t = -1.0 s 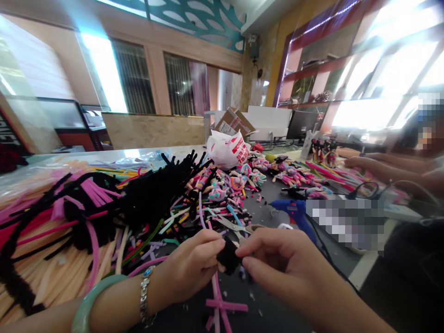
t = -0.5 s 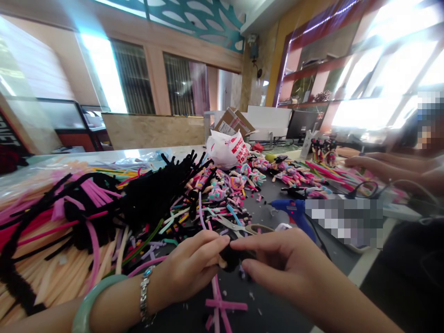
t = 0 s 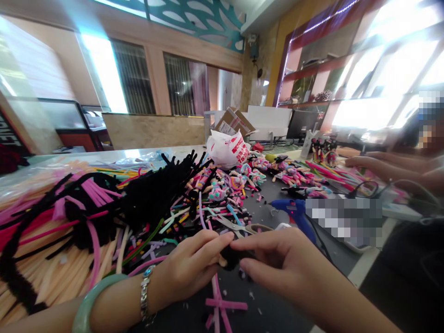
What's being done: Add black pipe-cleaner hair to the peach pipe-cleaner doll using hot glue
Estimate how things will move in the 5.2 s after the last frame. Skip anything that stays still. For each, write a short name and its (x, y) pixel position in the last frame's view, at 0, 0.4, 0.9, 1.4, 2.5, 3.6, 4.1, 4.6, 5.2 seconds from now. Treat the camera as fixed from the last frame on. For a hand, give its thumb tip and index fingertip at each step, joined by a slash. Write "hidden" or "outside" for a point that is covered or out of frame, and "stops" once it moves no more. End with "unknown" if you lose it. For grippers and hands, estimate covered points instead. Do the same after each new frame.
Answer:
peach pipe-cleaner doll with black hair: (226, 257) (226, 251) (217, 239) (210, 233) (206, 230) (206, 235) (206, 246) (208, 255) (209, 262)
long black pipe cleaner: (250, 254) (247, 244) (243, 243) (253, 265) (261, 201) (249, 187) (239, 177) (245, 180) (256, 185)
blue hot glue gun: (295, 212) (295, 212) (295, 212) (295, 212) hidden (298, 213) (304, 203) (284, 227) (277, 228)
left hand: (214, 252)/(233, 235) (213, 248)/(230, 233) (211, 241)/(225, 224) (213, 237)/(218, 218) (217, 229)/(213, 214) (222, 227)/(211, 209) (224, 231)/(214, 214) (228, 240)/(219, 219) (230, 244)/(219, 223)
right hand: (245, 265)/(224, 262) (246, 251)/(235, 254) (240, 245)/(251, 245) (230, 234)/(241, 236) (268, 228)/(283, 244) (307, 219)/(329, 237) (302, 217)/(308, 217) (287, 242)/(287, 259) (278, 238)/(282, 260)

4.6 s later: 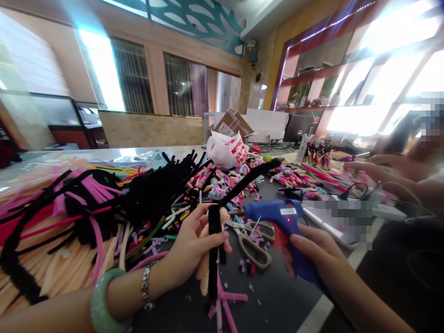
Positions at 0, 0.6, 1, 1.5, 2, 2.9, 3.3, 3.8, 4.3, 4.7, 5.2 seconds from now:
long black pipe cleaner: (247, 179) (257, 184) (258, 185) (258, 187) (255, 186) (252, 184) (248, 182) (245, 184) stops
blue hot glue gun: (283, 222) (277, 223) (274, 224) stops
left hand: (231, 234)/(221, 215) (233, 237)/(222, 219) (234, 239)/(224, 219) (233, 240)/(224, 219) (233, 239)/(223, 221) (232, 235)/(223, 224) stops
right hand: (286, 234)/(286, 252) (278, 232)/(281, 252) (275, 233)/(279, 254) (275, 232)/(279, 253) (275, 234)/(279, 253) (274, 236)/(277, 251) (272, 236)/(274, 248) (270, 237)/(271, 246) (270, 238)/(277, 249) stops

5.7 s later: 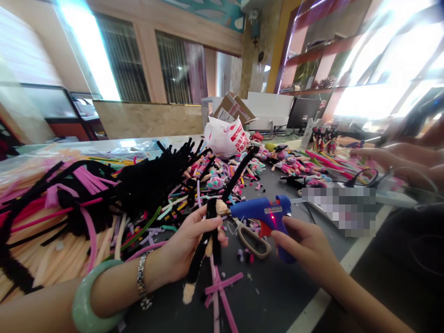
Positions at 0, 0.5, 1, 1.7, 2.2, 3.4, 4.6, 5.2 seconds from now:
peach pipe-cleaner doll with black hair: (206, 245) (206, 245) (208, 247) (208, 247) (208, 247) (208, 247) (211, 253) (211, 253)
long black pipe cleaner: (239, 171) (238, 170) (244, 172) (259, 191) (249, 224) (253, 223) hidden hidden
blue hot glue gun: (271, 214) (275, 211) (279, 209) (279, 210) (281, 214) (290, 215) (288, 224) (287, 225)
left hand: (223, 219)/(219, 213) (223, 219)/(218, 217) (225, 222)/(220, 218) (226, 222)/(221, 216) (226, 222)/(221, 218) (226, 221)/(224, 218) (231, 229)/(229, 221) (230, 230)/(231, 219)
right hand: (269, 230)/(277, 241) (274, 226)/(283, 238) (275, 226)/(286, 238) (276, 227)/(286, 240) (277, 233)/(288, 246) (280, 237)/(275, 241) (274, 244)/(275, 247) (274, 247)/(280, 256)

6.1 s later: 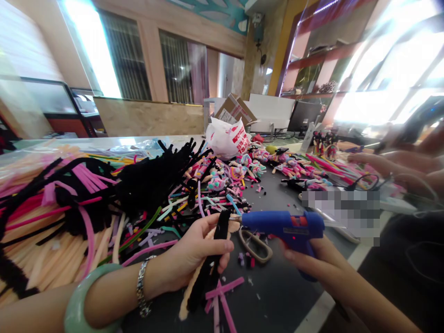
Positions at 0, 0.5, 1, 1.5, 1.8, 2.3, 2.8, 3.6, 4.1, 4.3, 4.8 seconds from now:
peach pipe-cleaner doll with black hair: (213, 259) (213, 259) (212, 259) (212, 260) (213, 259) (214, 261) (213, 259) (207, 248) (207, 245) (209, 248) (211, 252)
long black pipe cleaner: hidden hidden hidden hidden hidden hidden (261, 230) (254, 230) (254, 225) (245, 225) (256, 210)
blue hot glue gun: (291, 228) (293, 224) (295, 231) (292, 236) (295, 235) (300, 228) (303, 215) (289, 195) stops
left hand: (238, 244)/(234, 230) (236, 241)/(234, 231) (237, 235)/(233, 232) (236, 238)/(235, 230) (238, 246)/(232, 225) (238, 253)/(228, 214) (238, 250)/(227, 228) (230, 229)/(220, 223) (230, 227)/(219, 218) (232, 230)/(220, 218) (229, 237)/(224, 228)
right hand: (279, 249)/(284, 260) (281, 244)/(287, 254) (281, 255)/(283, 254) (282, 260)/(285, 264) (283, 260)/(285, 259) (285, 251)/(292, 258) (292, 234)/(288, 234) (280, 204)/(285, 208) (269, 229)/(268, 226) (244, 229)/(243, 229) (260, 217)/(259, 223)

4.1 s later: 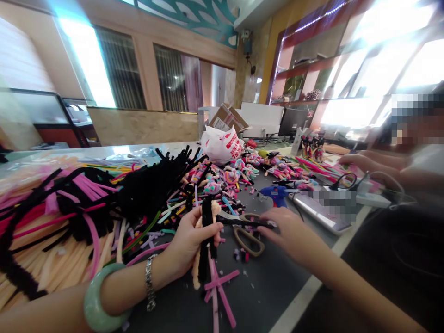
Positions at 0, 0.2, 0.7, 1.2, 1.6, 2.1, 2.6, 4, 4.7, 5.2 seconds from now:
peach pipe-cleaner doll with black hair: (205, 240) (207, 243) (209, 245) (217, 237) (217, 235) (220, 237) (222, 238) (232, 256) (235, 260) (235, 259)
long black pipe cleaner: (246, 222) (239, 224) (248, 208) (253, 216) (258, 221) (254, 239) (263, 241) (259, 231) (259, 234) (263, 236)
left hand: (225, 223)/(215, 217) (227, 226)/(216, 217) (224, 232)/(219, 224) (222, 248)/(217, 235) (219, 240)/(213, 232) (220, 238)/(217, 237) (215, 234)/(215, 240) (222, 245)/(237, 247) (222, 252)/(232, 254) (223, 253)/(237, 250)
right hand: (261, 226)/(260, 223) (239, 227)/(238, 227) (251, 214)/(251, 221) (275, 227)/(252, 212) (266, 233)/(250, 213) (256, 246)/(249, 241) (266, 251)/(251, 231) (239, 246)/(241, 255) (239, 251)/(238, 256) (236, 252)/(240, 253)

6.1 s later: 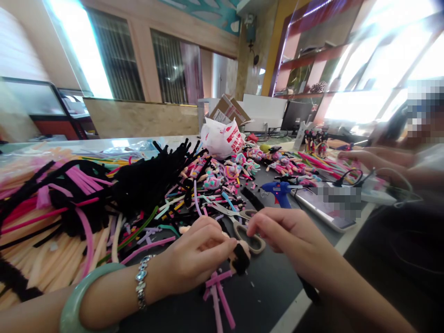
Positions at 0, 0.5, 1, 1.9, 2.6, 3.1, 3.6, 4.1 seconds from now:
peach pipe-cleaner doll with black hair: (236, 256) (231, 249) (234, 253) (230, 240) (207, 212) (206, 210) (212, 208) (212, 207)
long black pipe cleaner: (267, 222) (253, 235) (275, 215) (257, 217) (232, 242) stops
left hand: (221, 250)/(242, 246) (215, 248)/(234, 241) (223, 245)/(230, 248) (215, 241)/(232, 231) (213, 215)/(206, 211) (212, 214)/(198, 223) (215, 221)/(209, 224) (221, 222)/(200, 212)
right hand: (251, 217)/(251, 243) (258, 234)/(254, 232) (280, 223)/(274, 208) (275, 237)/(258, 224) (247, 221)/(241, 223) (220, 203)/(219, 201) (231, 201)/(226, 204) (236, 198)/(229, 197)

